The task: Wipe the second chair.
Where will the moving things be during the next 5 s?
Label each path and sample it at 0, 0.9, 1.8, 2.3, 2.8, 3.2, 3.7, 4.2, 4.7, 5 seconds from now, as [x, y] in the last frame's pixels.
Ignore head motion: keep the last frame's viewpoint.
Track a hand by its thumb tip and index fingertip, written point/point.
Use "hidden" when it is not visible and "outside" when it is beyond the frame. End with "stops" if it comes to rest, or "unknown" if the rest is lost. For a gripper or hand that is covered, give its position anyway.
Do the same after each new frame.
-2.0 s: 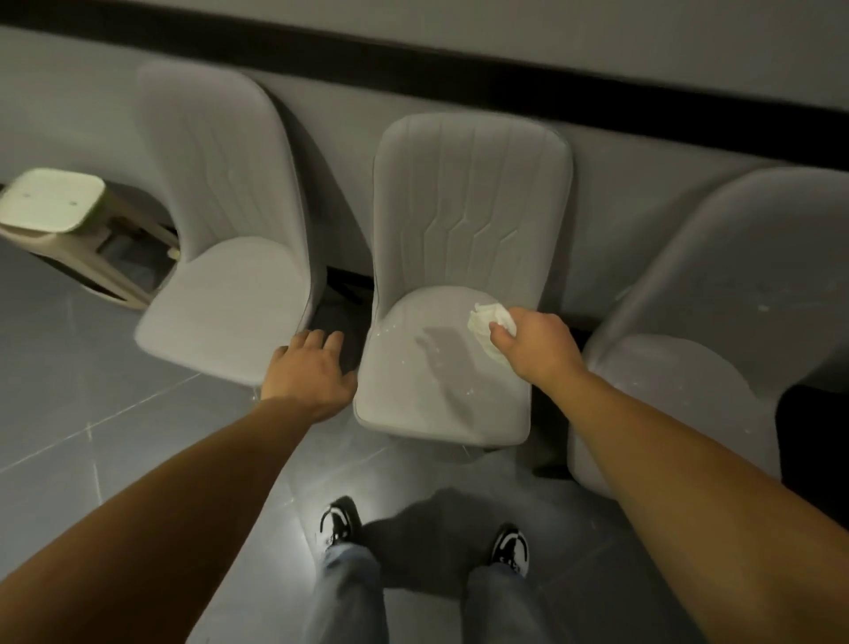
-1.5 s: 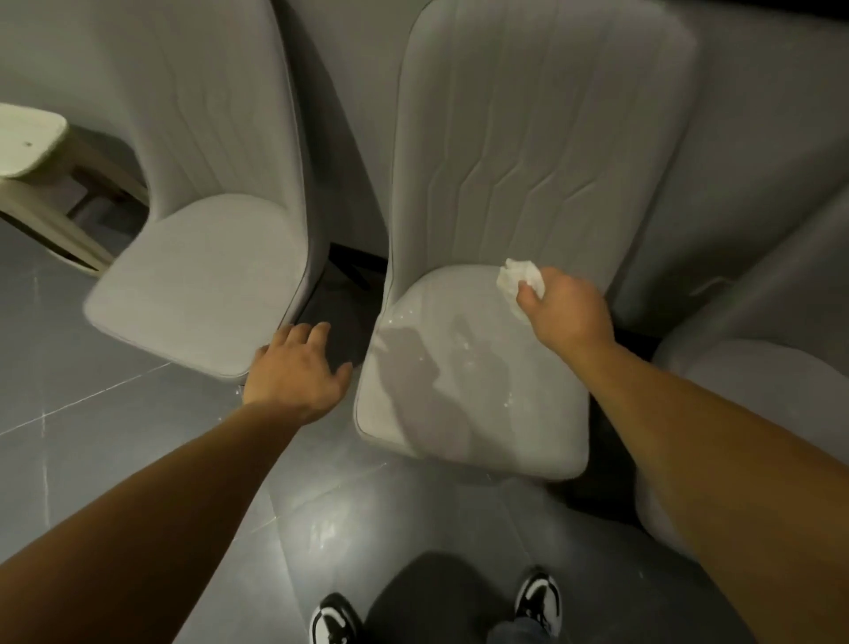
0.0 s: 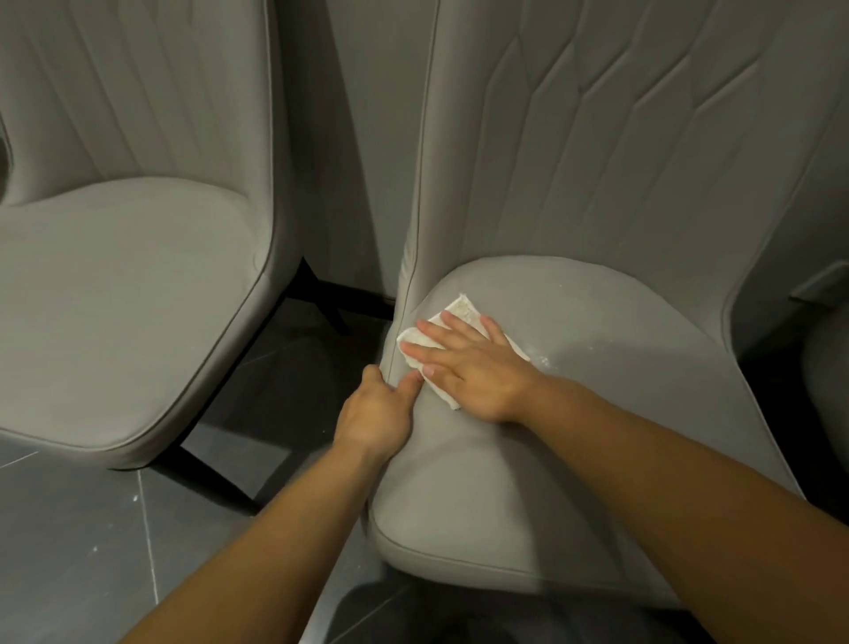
white cleaning cloth: [448, 345] [562, 307] [578, 301] [693, 464] [644, 315] [747, 455] [661, 359] [594, 561] [544, 378] [543, 376]
left hand: [418, 361]/[391, 374] [419, 342]/[379, 319] [435, 321]/[387, 342] [433, 320]/[384, 342] [431, 323]/[388, 334] [431, 322]/[386, 334] [430, 324]/[387, 334] [429, 323]/[384, 329] [429, 185]/[350, 145] [474, 176]/[400, 149]
right hand: [423, 361]/[400, 337] [533, 313]/[525, 286] [534, 311]/[542, 280] [643, 515]/[639, 431] [593, 325]/[606, 295] [685, 485]/[697, 409] [613, 386]/[616, 338] outside/[524, 536] [490, 397]/[504, 344] [489, 398]/[504, 342]

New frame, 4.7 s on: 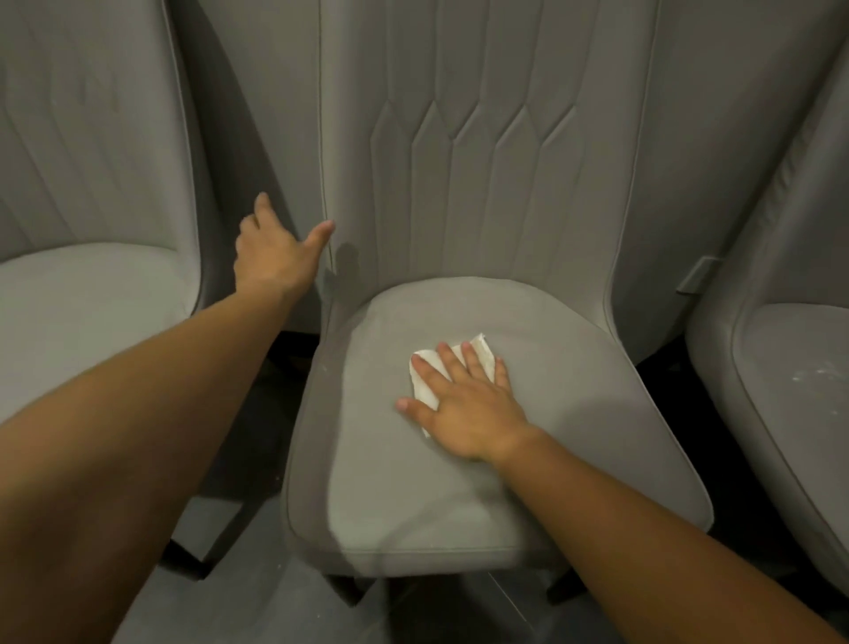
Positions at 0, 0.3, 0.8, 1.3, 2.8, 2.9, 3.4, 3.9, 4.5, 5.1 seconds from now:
white cleaning cloth: [452, 376] [451, 374] [373, 334] [342, 322] [334, 380] [347, 344] [358, 461] [421, 372] [476, 136] [335, 115]
left hand: [330, 220]/[259, 194] [370, 210]/[308, 195] [353, 201]/[320, 210] [339, 194]/[314, 206] [345, 213]/[321, 226] [344, 214]/[321, 226] [346, 213]/[320, 227] [359, 263]/[336, 270] [371, 266]/[320, 266] [363, 259]/[325, 267]
right hand: [402, 398]/[417, 352] [401, 398]/[416, 350] [323, 366]/[334, 321] [298, 358]/[305, 312] [298, 419]/[295, 361] [302, 377]/[307, 326] [357, 497]/[345, 453] [388, 411]/[383, 356] [476, 129]/[473, 108] [342, 171]/[314, 128]

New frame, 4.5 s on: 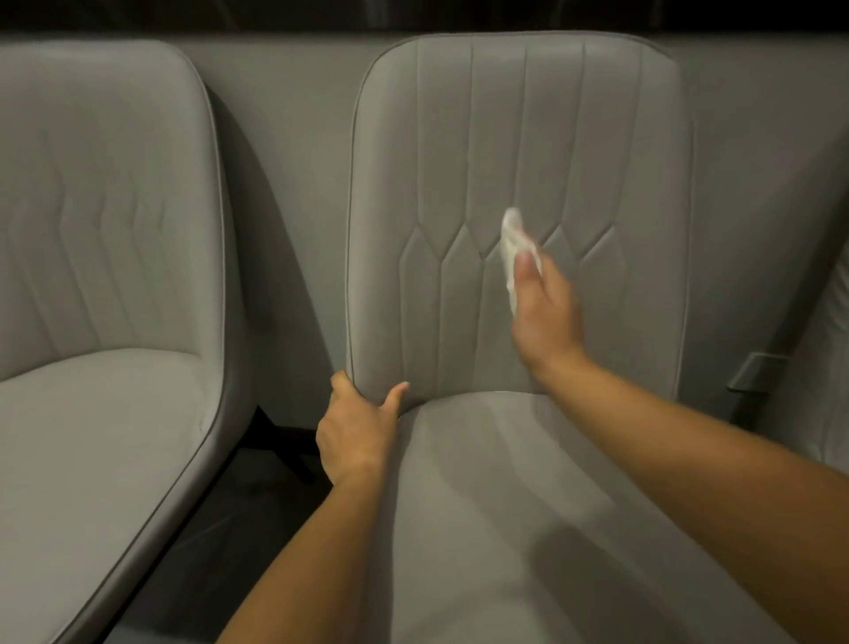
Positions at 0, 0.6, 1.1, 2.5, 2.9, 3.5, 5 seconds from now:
white cleaning cloth: [517, 255] [371, 234] [425, 220] [431, 158] [383, 219] [477, 274] [584, 155]
left hand: [403, 380]/[348, 379] [394, 372]/[354, 380] [359, 370]/[350, 385] [380, 369]/[338, 336] [385, 381]/[341, 339] [398, 376]/[340, 332] [394, 335]/[347, 323]
right hand: [519, 251]/[512, 228] [376, 286]/[349, 246] [394, 272]/[397, 216] [379, 204]/[404, 144] [382, 267]/[359, 219] [460, 326]/[448, 275] [555, 196]/[573, 136]

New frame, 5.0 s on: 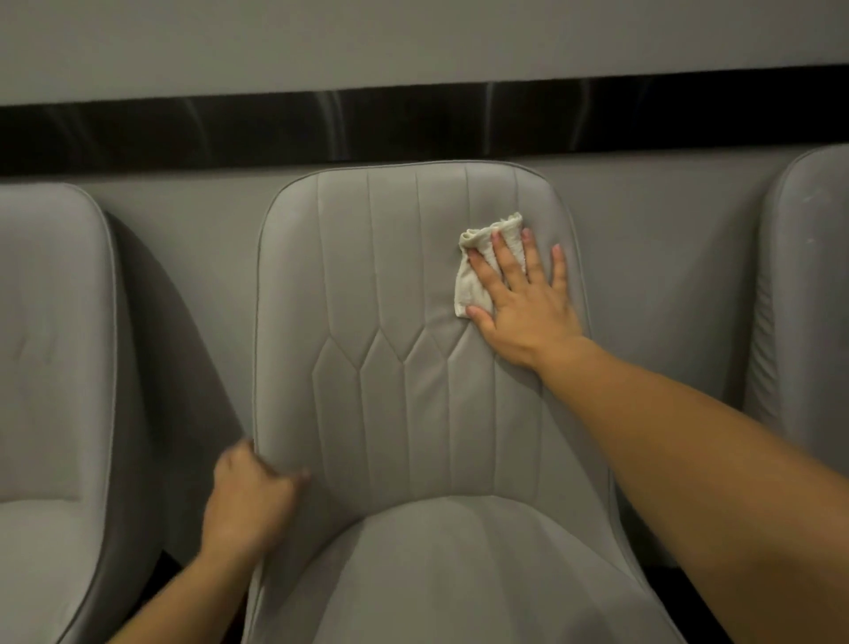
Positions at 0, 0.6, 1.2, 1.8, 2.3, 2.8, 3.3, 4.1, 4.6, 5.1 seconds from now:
white cleaning cloth: [488, 263] [488, 263] [485, 191] [511, 294] [529, 336] [525, 265] [532, 456] [416, 427] [348, 436] [471, 345]
left hand: [308, 467]/[257, 456] [305, 243]/[260, 266] [303, 247]/[265, 278] [297, 248]/[258, 272] [298, 247]/[259, 276] [299, 246]/[256, 273] stops
right hand: [467, 302]/[475, 246] [466, 303]/[478, 243] [454, 224]/[469, 160] [504, 331]/[491, 285] [507, 387]/[523, 317] [500, 303]/[509, 252] [538, 494]/[517, 448] [418, 458]/[399, 414] [321, 485]/[325, 415] [457, 374]/[463, 321]

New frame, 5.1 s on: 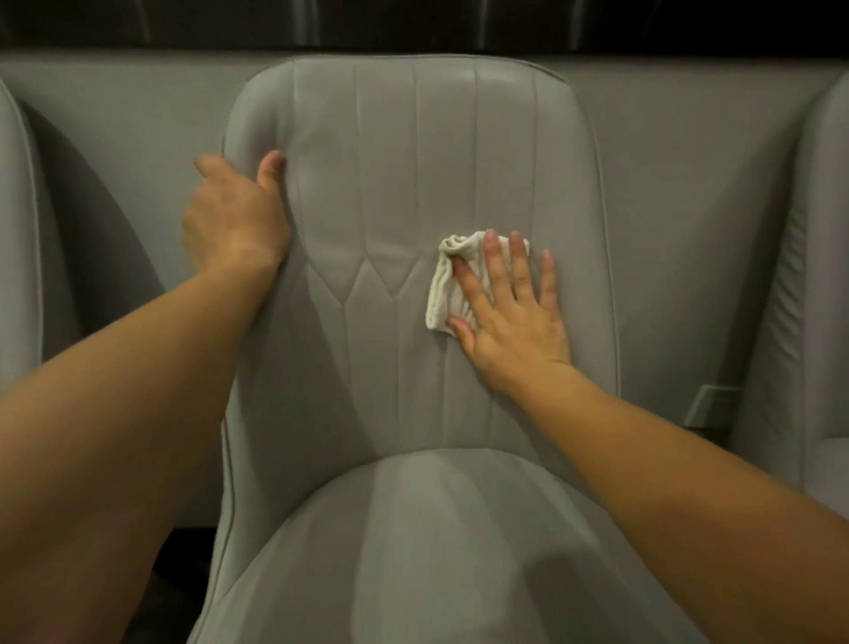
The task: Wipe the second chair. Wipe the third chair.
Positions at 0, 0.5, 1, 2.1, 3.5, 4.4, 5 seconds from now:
white cleaning cloth: [472, 280] [463, 390] [462, 410] outside hidden outside outside
left hand: [268, 149]/[221, 178] [271, 151]/[219, 178] [271, 149]/[212, 170] outside/[362, 605] unknown
right hand: [455, 313]/[465, 252] [479, 415]/[448, 369] [462, 446]/[446, 400] outside unknown

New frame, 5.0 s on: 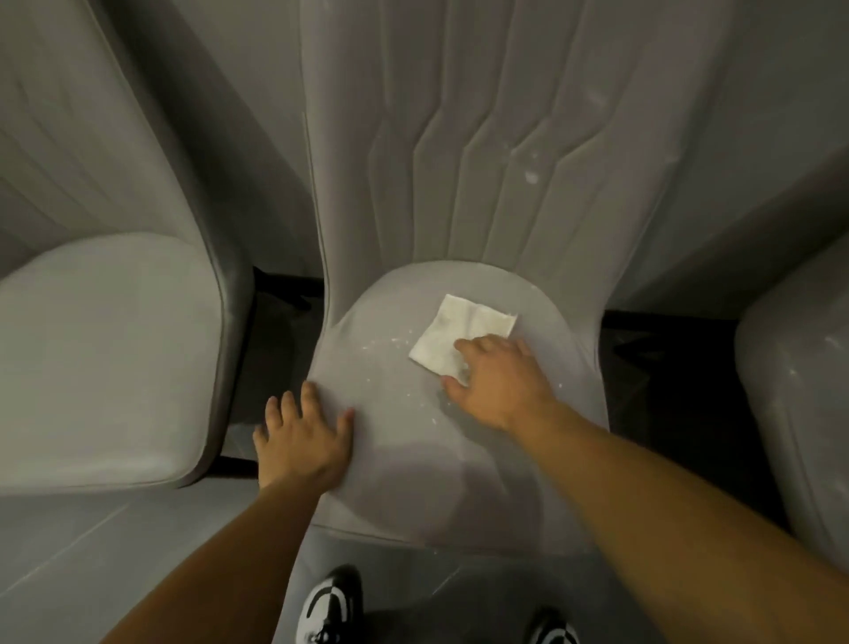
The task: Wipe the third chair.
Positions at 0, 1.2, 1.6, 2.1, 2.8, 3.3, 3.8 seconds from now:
white cleaning cloth: [460, 337] [409, 285] [410, 278] [404, 287] [381, 326] [458, 470] [471, 316]
left hand: [350, 404]/[302, 376] [316, 352]/[309, 377] [333, 317]/[321, 334] [335, 310]/[327, 332] [338, 315]/[327, 348] [336, 312]/[305, 332] [381, 352]/[350, 304]
right hand: [446, 378]/[458, 346] [369, 298]/[395, 263] [370, 292]/[396, 257] [371, 303]/[387, 268] [358, 346]/[358, 311] [444, 508]/[431, 451] [445, 329]/[453, 294]

